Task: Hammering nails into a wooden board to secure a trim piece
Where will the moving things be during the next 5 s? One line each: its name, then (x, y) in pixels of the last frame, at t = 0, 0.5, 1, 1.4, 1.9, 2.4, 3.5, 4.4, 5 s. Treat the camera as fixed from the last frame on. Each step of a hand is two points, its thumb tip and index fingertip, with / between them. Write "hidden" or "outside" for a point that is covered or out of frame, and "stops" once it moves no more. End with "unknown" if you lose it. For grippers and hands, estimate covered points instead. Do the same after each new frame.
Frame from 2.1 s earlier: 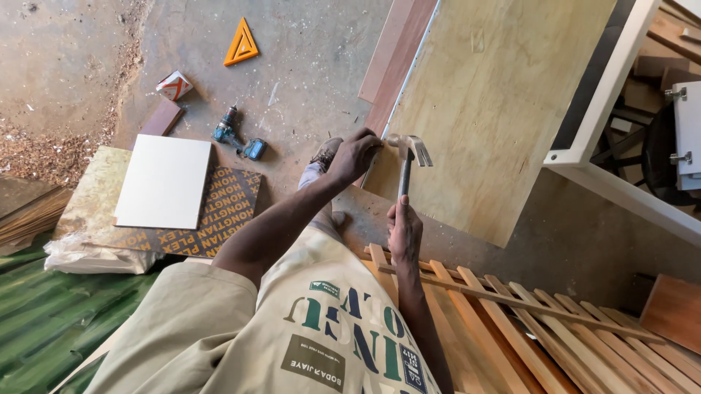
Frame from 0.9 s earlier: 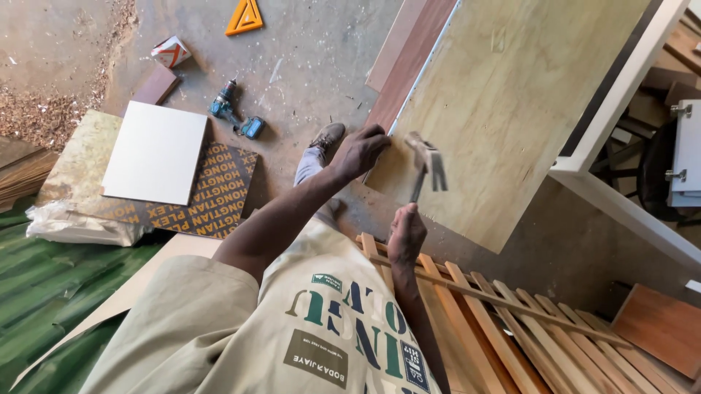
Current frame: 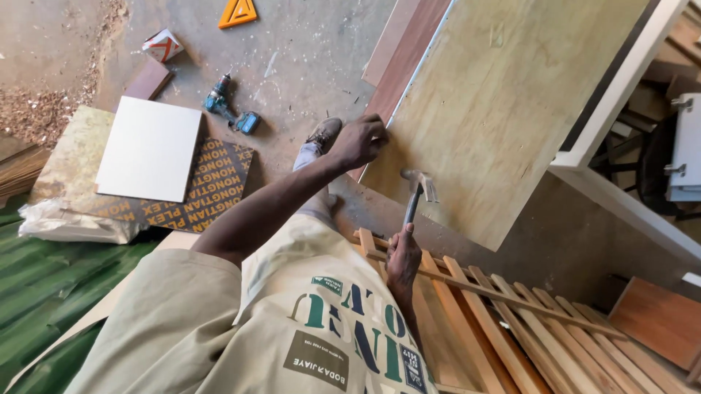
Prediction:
steel claw hammer: (415, 198) (413, 196) (409, 196) (407, 201) (391, 192) (394, 193) (399, 197) (431, 241) (453, 260)
left hand: (384, 142)/(384, 141) (375, 166)/(372, 163) (377, 168)/(376, 167) (372, 165)/(377, 166) (368, 165)/(372, 168) (366, 176)/(367, 164) (363, 179)/(365, 162) (396, 202)/(402, 195) (415, 215)/(424, 216)
right hand: (411, 222)/(393, 244) (410, 219)/(392, 240) (407, 220)/(387, 243) (399, 227)/(382, 248) (392, 223)/(380, 250) (397, 222)/(379, 246) (392, 223)/(377, 243) (410, 261)/(394, 256) (427, 242)/(409, 250)

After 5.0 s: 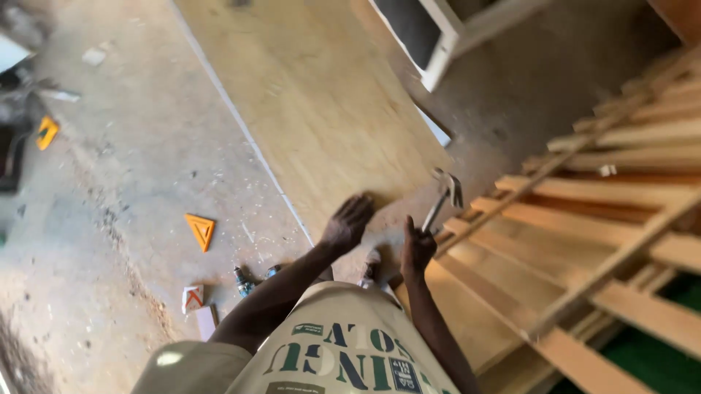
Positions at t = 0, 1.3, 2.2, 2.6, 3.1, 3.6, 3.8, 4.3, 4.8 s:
steel claw hammer: (438, 204) (415, 241) (483, 140) (477, 53) outside outside outside outside outside
small metal nail: hidden (241, 4) (372, 186) (467, 87) (506, 9) outside outside outside outside
left hand: (367, 218)/(373, 211) (249, 18)/(250, 10) (370, 182)/(371, 185) (466, 84)/(464, 91) (504, 3)/(504, 12) outside outside outside outside
right hand: (406, 217)/(408, 235) (391, 246)/(386, 268) (454, 160)/(454, 182) (473, 83)/(483, 91) (512, 14)/(510, 21) outside outside outside outside

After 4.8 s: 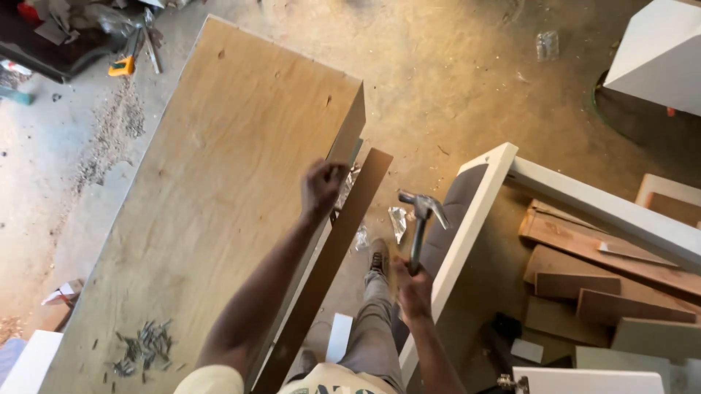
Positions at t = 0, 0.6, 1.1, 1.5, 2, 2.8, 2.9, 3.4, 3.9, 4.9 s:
steel claw hammer: (419, 229) (425, 212) (385, 126) (374, 107) (382, 86) (379, 112) (370, 111) (381, 204) (324, 235) (363, 233)
small metal nail: (344, 169) (354, 103) (359, 105) (358, 99) hidden hidden hidden hidden hidden hidden
left hand: (344, 171)/(346, 173) (355, 103)/(355, 103) (358, 104)/(358, 104) (357, 101)/(358, 103) (363, 118)/(352, 100) (361, 127)/(350, 106) (359, 131)/(347, 108) (281, 213)/(286, 196) (312, 264)/(308, 233) (329, 273)/(330, 264)
right hand: (395, 257)/(399, 271) (408, 234)/(415, 249) (393, 148)/(383, 170) (381, 126)/(380, 157) (387, 117)/(384, 150) (379, 133)/(382, 160) (380, 133)/(384, 156) (368, 229)/(373, 253) (305, 275)/(312, 275) (336, 266)/(338, 273)

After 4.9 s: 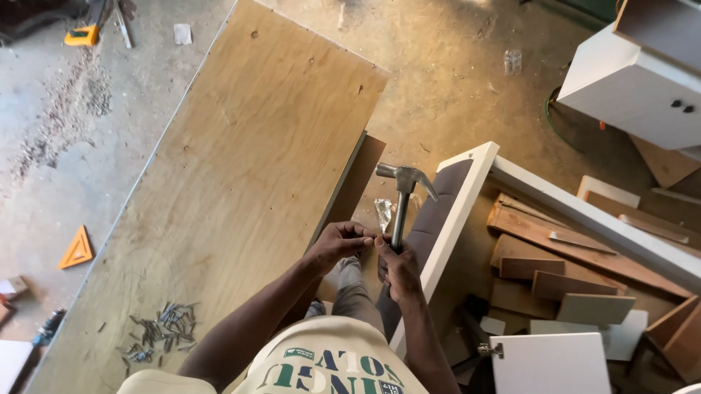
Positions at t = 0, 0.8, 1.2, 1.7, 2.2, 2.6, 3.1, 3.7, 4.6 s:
steel claw hammer: (402, 206) (406, 206) (392, 171) (385, 146) (378, 153) (374, 149) (378, 164) (360, 217) (376, 234)
small metal nail: (372, 238) (359, 134) (358, 133) (359, 130) (359, 136) hidden hidden hidden hidden
small metal nail: hidden hidden hidden hidden hidden hidden hidden (345, 250) (338, 177)
left hand: (379, 240)/(377, 233) (357, 135)/(359, 135) (357, 134)/(357, 135) (356, 136)/(359, 135) (351, 141)/(353, 141) (344, 141)/(348, 135) (328, 146)/(341, 135) (341, 246)/(338, 221) (337, 184)/(340, 180)
right hand: (378, 237)/(377, 243) (386, 225)/(389, 240) (386, 193)/(381, 214) (386, 172)/(378, 196) (382, 173)/(379, 197) (379, 186)/(382, 185) (380, 185)/(374, 215) (343, 253)/(350, 256) (360, 267)/(368, 271)

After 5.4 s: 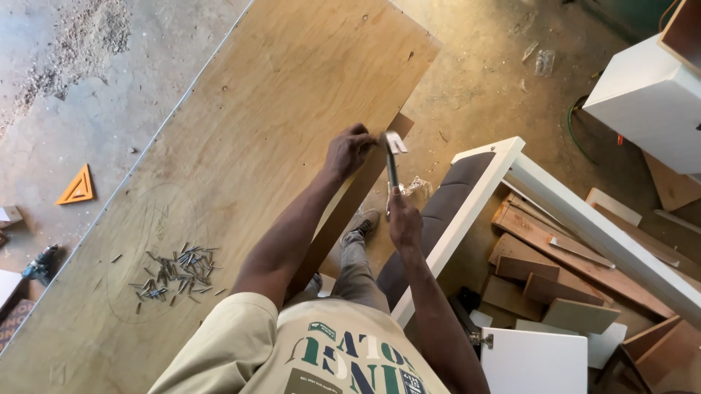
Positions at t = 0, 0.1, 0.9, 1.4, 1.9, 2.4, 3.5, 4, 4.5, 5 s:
steel claw hammer: (392, 165) (396, 157) (406, 161) (394, 169) (396, 220) (375, 288) (407, 283) (387, 276) (367, 214) (354, 219)
small metal nail: hidden hidden hidden hidden (183, 247) (180, 231) (335, 188) (333, 194) stops
left hand: (374, 144)/(375, 143) (373, 144)/(374, 143) (365, 149)/(368, 131) (353, 176)/(354, 158) (190, 242)/(186, 243) (189, 233)/(176, 231) (336, 192)/(336, 190) (336, 194)/(336, 194) stops
right hand: (396, 183)/(388, 210) (399, 181)/(387, 208) (405, 191)/(396, 203) (400, 191)/(393, 219) (406, 241)/(405, 266) (377, 308)/(369, 332) (408, 307)/(392, 327) (379, 304)/(375, 323) (369, 242)/(362, 265) (362, 240)/(359, 268)

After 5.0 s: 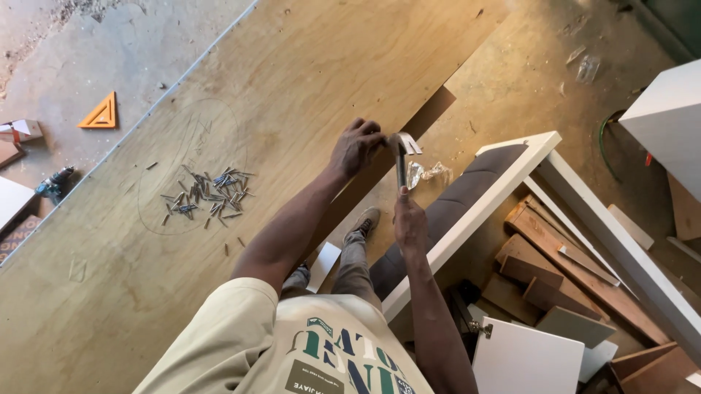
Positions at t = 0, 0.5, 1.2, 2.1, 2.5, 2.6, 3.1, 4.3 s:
steel claw hammer: (402, 163) (408, 150) (396, 169) (409, 275) (421, 231) (433, 223) (436, 270) (411, 275)
small metal nail: hidden hidden hidden (249, 164) (258, 131) (257, 114) (318, 166) (345, 176)
left hand: (384, 144)/(383, 142) (370, 140)/(376, 129) (357, 164)/(363, 146) (250, 166)/(248, 166) (256, 123)/(249, 116) (251, 102)/(242, 89) (327, 166)/(317, 151) (348, 177)/(348, 175)
right hand: (407, 185)/(396, 214) (408, 179)/(390, 208) (397, 202)/(385, 215) (406, 295)/(391, 316) (429, 254)/(414, 272) (436, 245)/(423, 256) (437, 280)/(421, 294) (412, 288)/(398, 305)

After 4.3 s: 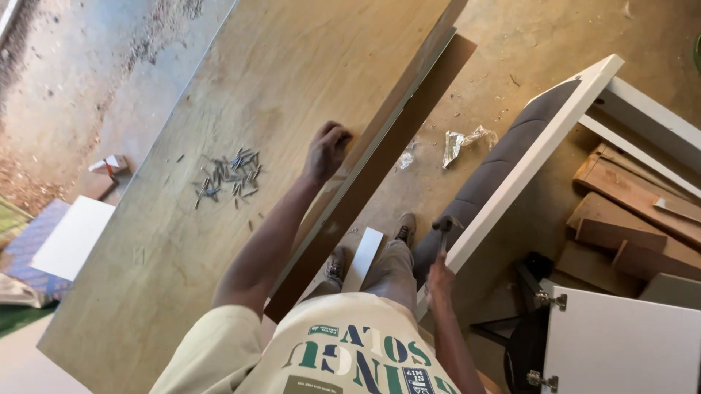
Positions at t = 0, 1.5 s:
steel claw hammer: (444, 238) (357, 163)
right hand: (446, 252)/(432, 272) (362, 189)/(367, 211)

